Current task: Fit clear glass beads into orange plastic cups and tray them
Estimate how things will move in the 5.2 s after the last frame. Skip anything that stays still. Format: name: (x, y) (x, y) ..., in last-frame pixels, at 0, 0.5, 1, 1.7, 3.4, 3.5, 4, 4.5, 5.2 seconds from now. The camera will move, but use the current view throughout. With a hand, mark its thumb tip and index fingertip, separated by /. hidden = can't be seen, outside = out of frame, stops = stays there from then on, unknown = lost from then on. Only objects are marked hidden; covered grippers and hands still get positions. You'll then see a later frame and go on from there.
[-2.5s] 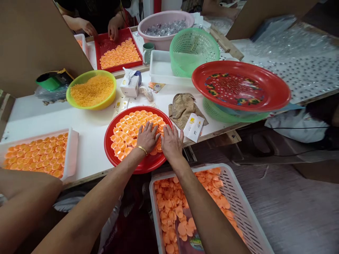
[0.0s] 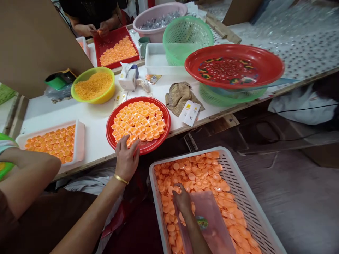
small handful of orange plastic cups: (176, 190) (162, 173) (153, 151) (151, 141) hidden hidden hidden hidden hidden
left hand: (139, 149)/(142, 141) (159, 170)/(162, 163) (138, 149)/(142, 144) (138, 148)/(140, 143) (131, 140)/(130, 134) (131, 141)/(129, 135) (137, 135)/(132, 126) (130, 125)/(124, 118) (143, 123)/(139, 115)
right hand: (176, 191)/(175, 187) (160, 172)/(164, 167) (151, 146)/(152, 143) (151, 136)/(150, 138) unknown

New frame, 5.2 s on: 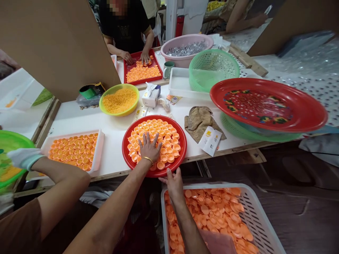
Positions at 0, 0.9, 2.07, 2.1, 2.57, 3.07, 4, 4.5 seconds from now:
round red tray of neatly arranged orange cups: (154, 146) (155, 150) (114, 98) stops
round red tray with floral print: (268, 104) (268, 104) (268, 104) (268, 104) (268, 104) (274, 102) (153, 134) (153, 134)
translucent plastic scoop with sticker: (216, 243) (216, 243) (216, 243) (216, 243) (216, 243) (216, 243) (216, 243) outside
right hand: (166, 166)/(171, 164) (170, 170)/(181, 160) (188, 177)/(188, 176) (188, 176)/(187, 176) (234, 156)/(230, 154) (257, 118)/(254, 116) (202, 191)/(199, 190) (239, 235)/(244, 232)

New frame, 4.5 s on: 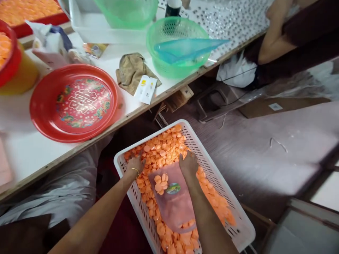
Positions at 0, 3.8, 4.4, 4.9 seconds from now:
round red tray with floral print: (74, 103) (79, 109) (79, 108) (84, 107)
translucent plastic scoop with sticker: (172, 196) (118, 99) (121, 90) (152, 140)
left hand: (145, 158)/(141, 151) (48, 108)/(49, 98) (60, 119)/(60, 109) (42, 129)/(39, 120)
right hand: (182, 156)/(186, 153) (82, 52)/(92, 52) (52, 12)/outside unknown

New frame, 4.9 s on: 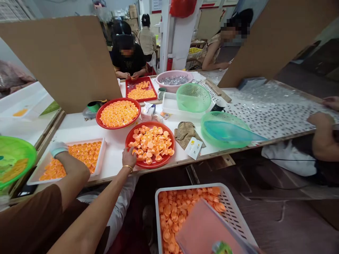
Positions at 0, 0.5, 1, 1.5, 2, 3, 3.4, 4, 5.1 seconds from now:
translucent plastic scoop with sticker: (190, 186) (191, 215) stops
left hand: (134, 152)/(133, 146) (140, 131)/(138, 130) (147, 125)/(146, 124) (155, 126)/(154, 125) (149, 126)/(147, 127) (145, 126)/(142, 127) unknown

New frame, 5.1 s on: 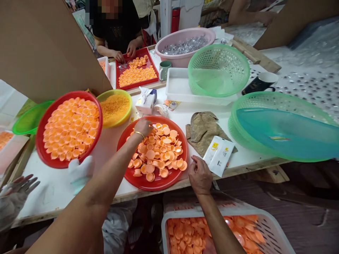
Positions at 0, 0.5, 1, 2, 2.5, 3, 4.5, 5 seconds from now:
left hand: (153, 125)/(152, 124) (154, 126)/(154, 128) (158, 124)/(159, 121) (164, 129)/(165, 128) (163, 137)/(164, 135) (163, 138)/(163, 138) (167, 144)/(170, 142) (163, 158)/(167, 154)
right hand: (195, 162)/(192, 157) (168, 133)/(168, 129) (165, 132)/(167, 131) (174, 132)/(172, 131) (174, 134)/(172, 135) (172, 138)/(171, 140) (178, 150)/(175, 148) (178, 158)/(177, 155)

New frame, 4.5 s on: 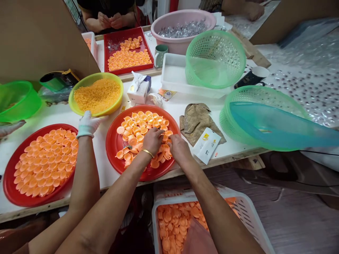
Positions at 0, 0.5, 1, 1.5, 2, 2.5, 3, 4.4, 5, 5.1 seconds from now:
left hand: (161, 135)/(164, 133) (156, 148)/(160, 144) (117, 140)/(121, 140) (126, 134)/(124, 131) (111, 143)/(114, 140) (119, 132)/(120, 131) (115, 130)/(118, 132) (150, 126)/(150, 125) (147, 129)/(150, 128) (140, 129)/(143, 126)
right hand: (171, 141)/(169, 139) (171, 148)/(170, 146) (168, 150)/(167, 142) (134, 142)/(131, 135) (130, 128)/(129, 129) (154, 137)/(150, 137) (179, 153)/(174, 151) (158, 137)/(158, 134) (160, 134)/(160, 130) (158, 141)/(157, 134)

